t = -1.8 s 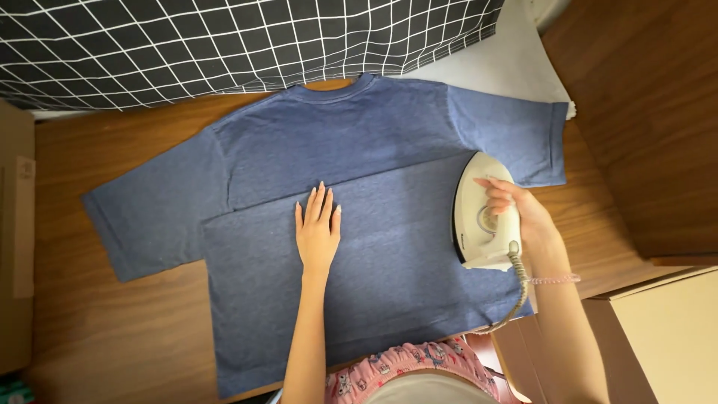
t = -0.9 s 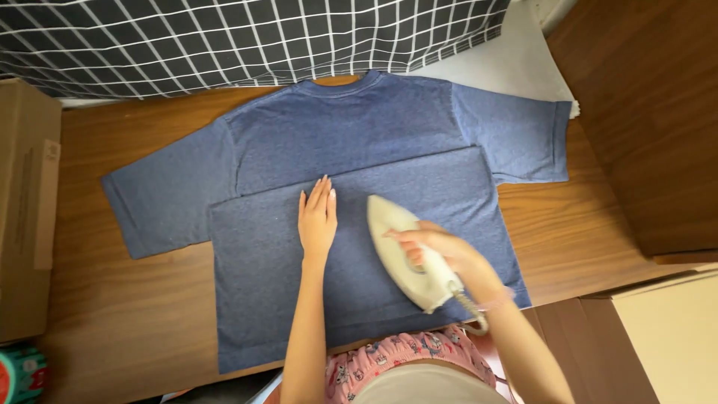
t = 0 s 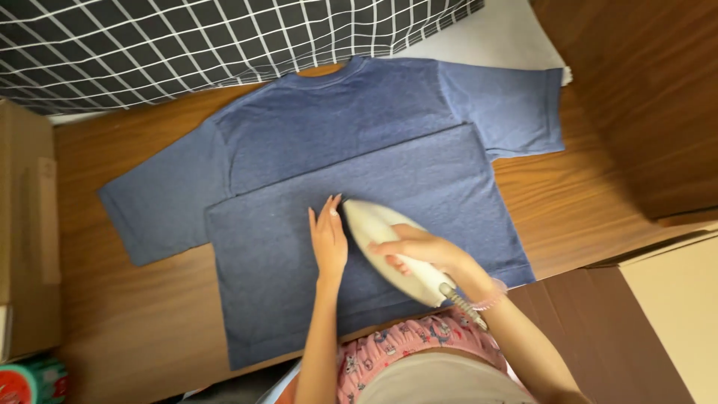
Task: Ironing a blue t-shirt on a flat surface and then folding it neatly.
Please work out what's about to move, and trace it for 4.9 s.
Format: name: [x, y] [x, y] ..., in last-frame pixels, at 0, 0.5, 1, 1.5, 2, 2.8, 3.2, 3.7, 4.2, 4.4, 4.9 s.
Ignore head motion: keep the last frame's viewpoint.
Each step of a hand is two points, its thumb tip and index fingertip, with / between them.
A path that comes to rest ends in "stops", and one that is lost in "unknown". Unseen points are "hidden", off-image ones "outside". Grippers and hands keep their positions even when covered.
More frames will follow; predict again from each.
white clothes iron: [398, 252] [454, 258] [498, 234] [371, 223] [481, 187] [421, 201] [481, 188] [386, 246] [513, 242] [509, 243] [397, 285]
left hand: [333, 211]/[339, 196] [359, 212]/[346, 193] [351, 211]/[341, 192] [341, 215]/[325, 191] [357, 210]/[339, 190] [333, 209]/[320, 209] [349, 210]/[327, 196] [340, 214]/[328, 194] [346, 213]/[329, 197] [344, 214]/[331, 200] [334, 259]/[329, 231]
right hand: [374, 251]/[375, 246] [438, 241]/[436, 242] [441, 225]/[464, 224] [343, 201]/[348, 204] [479, 150]/[468, 157] [403, 177]/[402, 183] [474, 147]/[467, 157] [358, 231]/[366, 229] [519, 205]/[506, 210] [510, 206]/[501, 212] [371, 261]/[383, 244]

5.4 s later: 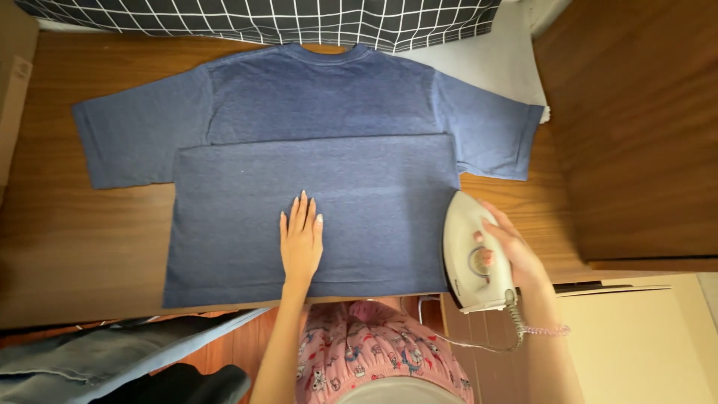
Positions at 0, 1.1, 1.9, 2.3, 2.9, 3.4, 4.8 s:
white clothes iron: [476, 255] [431, 268] [370, 269] [417, 253] [483, 249] [355, 225] [320, 191]
left hand: [320, 219]/[313, 201] [337, 242]/[325, 223] [322, 245]/[312, 223] [339, 239]/[320, 219] [340, 234]/[321, 216] [316, 199]/[314, 182] [283, 157]/[284, 138]
right hand: [485, 223]/[483, 203] [428, 242]/[418, 221] [346, 240]/[338, 223] [409, 226]/[398, 206] [476, 215]/[471, 196] [332, 198]/[326, 182] [300, 160]/[294, 149]

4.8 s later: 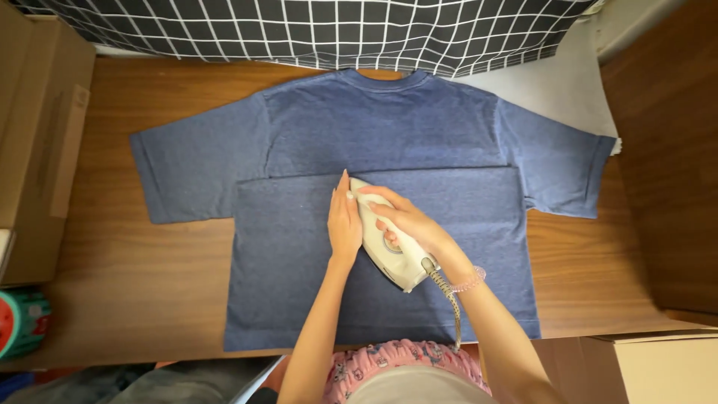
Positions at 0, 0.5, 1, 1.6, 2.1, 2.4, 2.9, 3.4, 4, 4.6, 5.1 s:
white clothes iron: [390, 237] [501, 229] [444, 234] [474, 222] [520, 232] [407, 269] [508, 286] [482, 295] [525, 306] [538, 322] [442, 342]
left hand: [346, 195]/[345, 174] [378, 197]/[366, 175] [363, 196]/[360, 176] [374, 199]/[364, 179] [367, 205]/[363, 190] [354, 229]/[355, 207] [378, 229]/[367, 209] [386, 258]/[372, 237] [376, 264]/[367, 241] [373, 266]/[370, 247] [387, 295]/[378, 270]
right hand: [371, 205]/[360, 190] [514, 191]/[508, 175] [434, 203]/[428, 187] [480, 185]/[475, 171] [505, 202]/[505, 170] [390, 239]/[379, 219] [515, 250]/[508, 231] [463, 269]/[451, 247] [523, 275]/[508, 255] [510, 296]/[492, 270] [419, 316]/[405, 293]

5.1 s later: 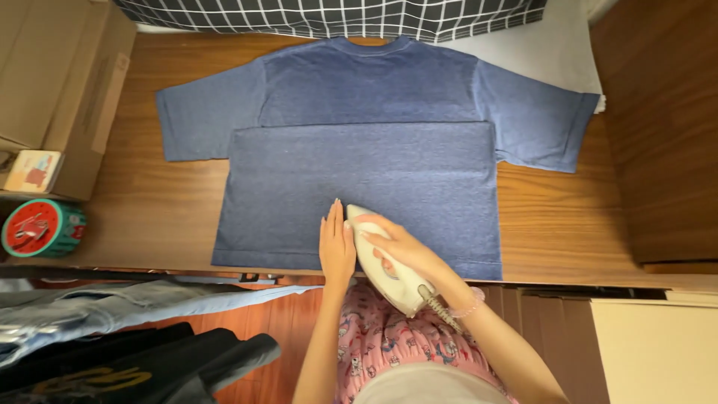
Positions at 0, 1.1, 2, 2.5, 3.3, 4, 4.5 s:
white clothes iron: [387, 261] [387, 240] [510, 237] [376, 203] [480, 198] [399, 161] [484, 167]
left hand: [346, 223]/[340, 203] [346, 221]/[341, 202] [355, 175]/[340, 158] [336, 176]/[334, 158] [353, 176]/[339, 158] [364, 142]/[354, 122] [365, 145]/[354, 125]
right hand: [365, 234]/[358, 218] [363, 216]/[357, 200] [513, 197]/[514, 185] [357, 171]/[355, 161] [485, 157]/[485, 147] [390, 129]/[389, 119] [501, 128]/[502, 119]

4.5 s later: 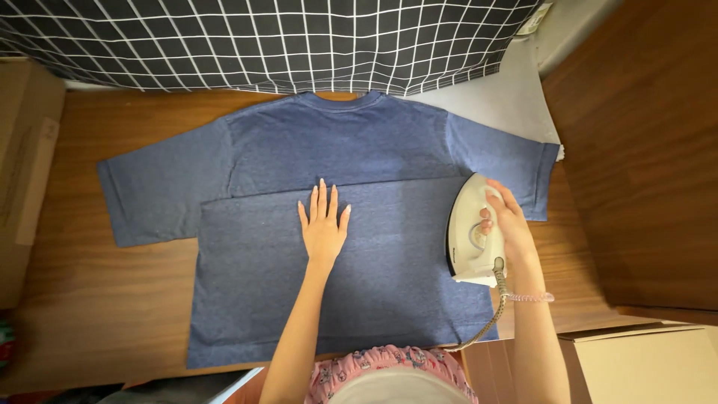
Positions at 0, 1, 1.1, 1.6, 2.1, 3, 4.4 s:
white clothes iron: [475, 231] [385, 252] [377, 251] [247, 269] [339, 253] [216, 269] [218, 274]
left hand: [349, 207]/[335, 187] [412, 253]/[407, 251] [405, 249]/[401, 250] [254, 258]/[254, 263] [364, 243]/[357, 253] [223, 251]/[219, 256] [242, 236]/[229, 249]
right hand: [488, 194]/[486, 182] [421, 206]/[429, 189] [422, 205]/[433, 187] [423, 205]/[435, 186] [410, 215]/[409, 197] [412, 219]/[413, 201] [405, 216]/[410, 198]

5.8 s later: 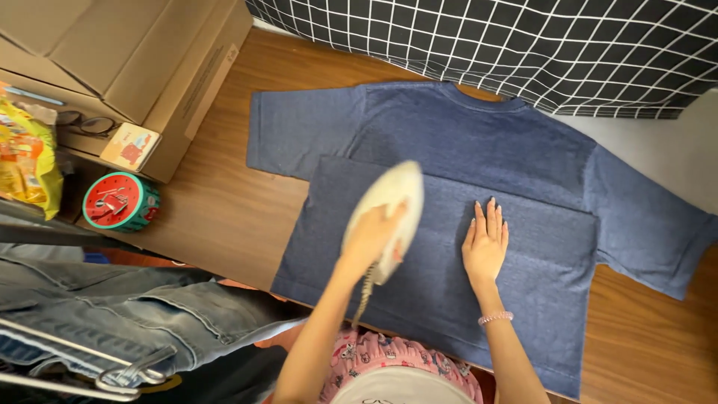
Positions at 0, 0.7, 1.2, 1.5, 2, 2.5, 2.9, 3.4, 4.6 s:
white clothes iron: [384, 222] [307, 244] [311, 250] [429, 293] [361, 293] [280, 273] [438, 310] [361, 296] [452, 327]
left hand: [413, 205]/[396, 215] [307, 221]/[311, 237] [334, 231]/[325, 237] [468, 286]/[452, 302] [365, 275]/[359, 284] [310, 243]/[297, 254] [472, 302]/[453, 309] [369, 278]/[364, 294] [487, 317]/[468, 326]
right hand: [474, 224]/[478, 205] [478, 226]/[477, 206] [482, 232]/[480, 216] [507, 259]/[504, 242] [507, 265]/[506, 243] [507, 263]/[506, 242] [519, 264]/[518, 243] [512, 262]/[512, 244] [515, 286]/[511, 269]

